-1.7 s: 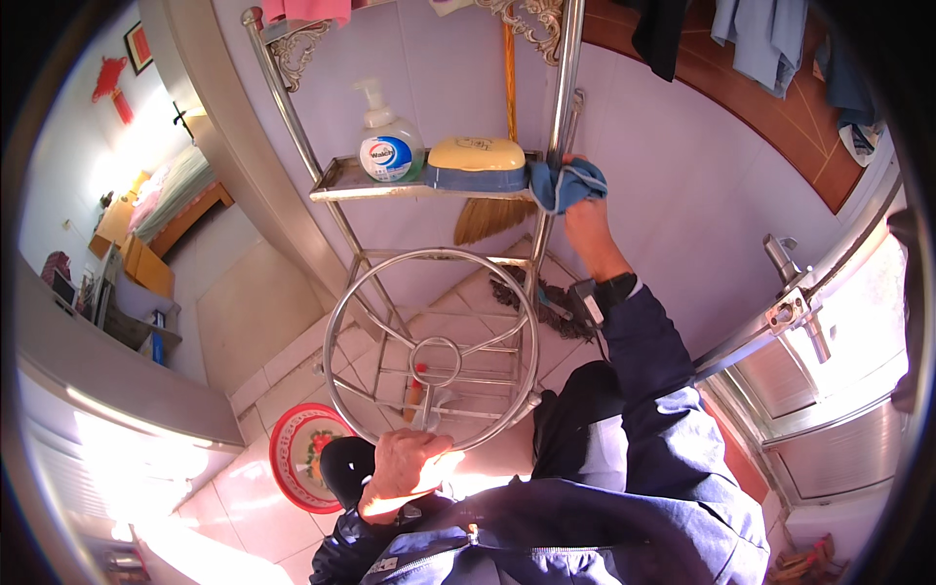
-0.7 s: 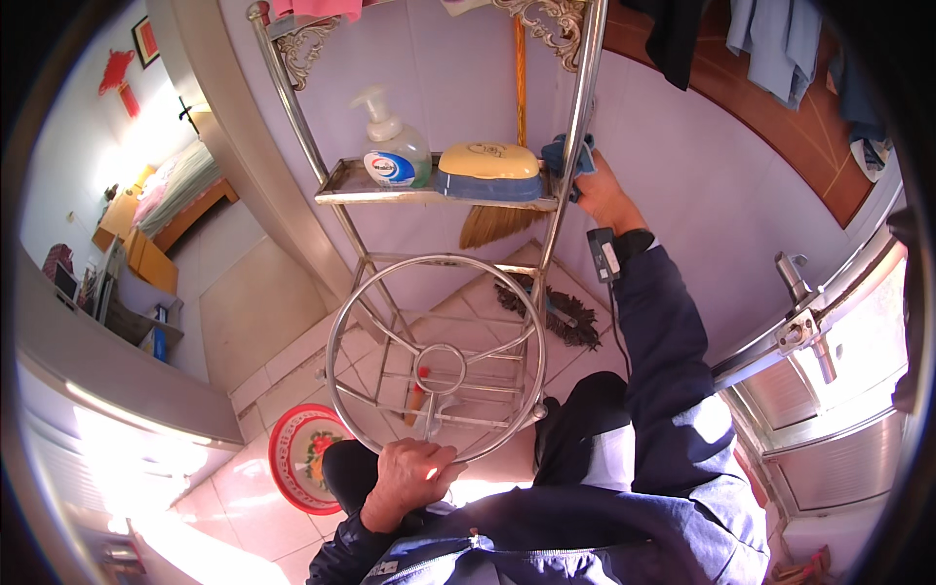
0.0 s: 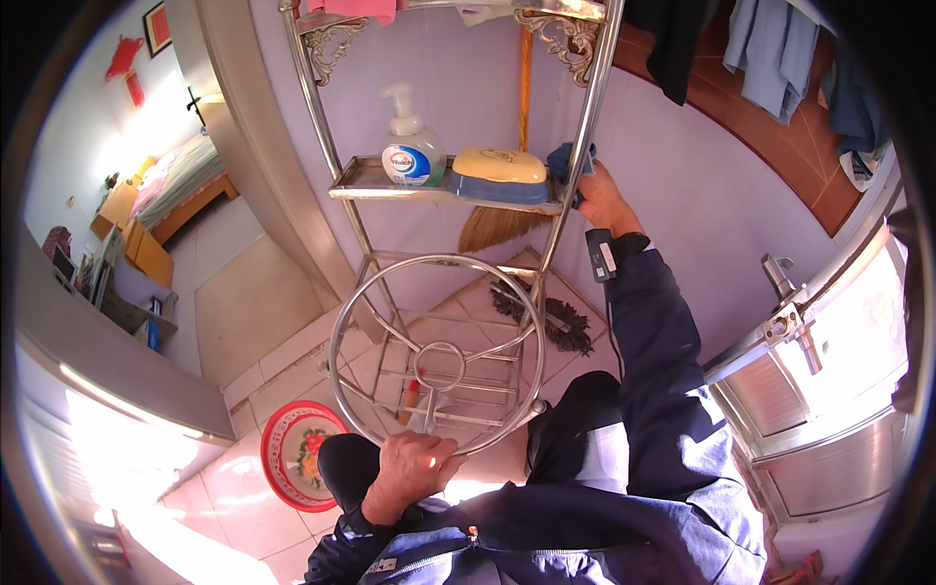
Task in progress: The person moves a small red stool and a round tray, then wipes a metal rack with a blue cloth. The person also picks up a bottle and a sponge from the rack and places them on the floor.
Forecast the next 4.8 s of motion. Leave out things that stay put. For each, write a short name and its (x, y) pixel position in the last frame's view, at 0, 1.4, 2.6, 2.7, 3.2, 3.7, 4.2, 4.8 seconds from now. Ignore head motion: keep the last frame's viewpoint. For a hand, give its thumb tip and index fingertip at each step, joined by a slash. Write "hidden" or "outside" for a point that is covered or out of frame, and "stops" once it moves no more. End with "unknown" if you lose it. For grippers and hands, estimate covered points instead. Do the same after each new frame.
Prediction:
blue cloth: (569, 165) (552, 194) (551, 229) (549, 235) (560, 290) (585, 317) (595, 316) (587, 343)
clear hand soap pump bottle: (411, 149) (411, 149) (411, 149) (411, 149) (411, 149) (408, 151) (269, 219) (321, 362)
left hand: (463, 456)/(448, 454) (465, 460)/(447, 460) (469, 458)/(454, 451) (469, 458)/(453, 449) (394, 304)/(379, 261) (414, 164)/(406, 131) (265, 200)/(249, 171) (337, 370)/(318, 366)
right hand: (559, 149)/(554, 151) (559, 183)/(557, 172) (552, 230)/(552, 206) (548, 233)/(552, 211) (538, 300)/(540, 275) (568, 325)/(558, 295) (574, 319)/(568, 294) (566, 341)/(574, 320)

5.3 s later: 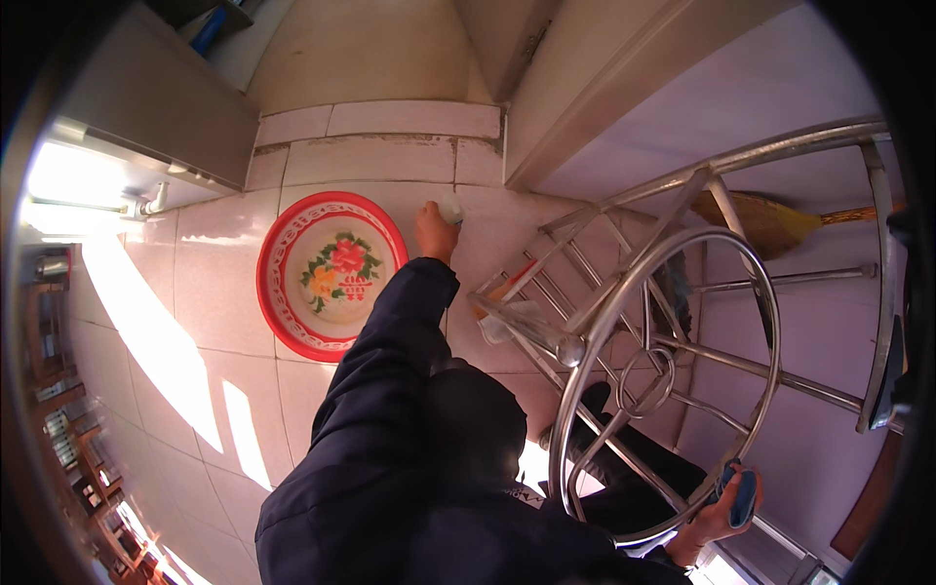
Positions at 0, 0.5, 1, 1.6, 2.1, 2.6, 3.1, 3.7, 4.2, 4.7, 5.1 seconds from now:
blue cloth: (739, 494) (741, 492) (745, 490) (866, 374) (837, 486) (688, 557) (667, 523) (669, 529) (655, 530) (702, 524) hidden
yellow and blue sponge-shaped soap box: (892, 373) (892, 373) (892, 373) (887, 364) hidden outside (326, 441) (319, 395) (329, 402) stops
left hand: (457, 222)/(439, 210) (439, 223)/(422, 202) (393, 169)/(374, 136) (865, 349)/(897, 265) unknown
right hand: (740, 477)/(753, 469) (741, 475)/(749, 468) (741, 474)/(769, 458) (851, 381)/(892, 345) (832, 469)/(883, 461) (678, 547)/(711, 542) (657, 512)/(670, 499) (655, 514)/(674, 501) (643, 517)/(663, 507) (686, 520)/(721, 495) unknown

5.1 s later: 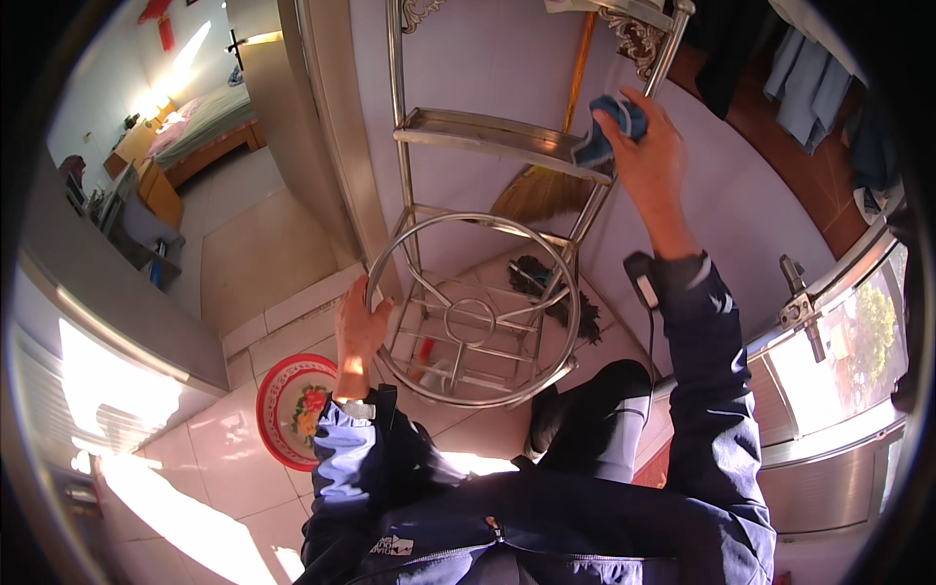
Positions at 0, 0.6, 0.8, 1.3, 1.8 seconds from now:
blue cloth: (611, 129) (544, 138) (443, 120) (435, 118) (586, 150)
left hand: (385, 299)/(365, 279) (385, 304)/(379, 273) stops
right hand: (593, 124)/(616, 102) (556, 146)/(546, 142) (463, 125)/(457, 121) (445, 136)/(443, 126) (601, 161)/(601, 160)

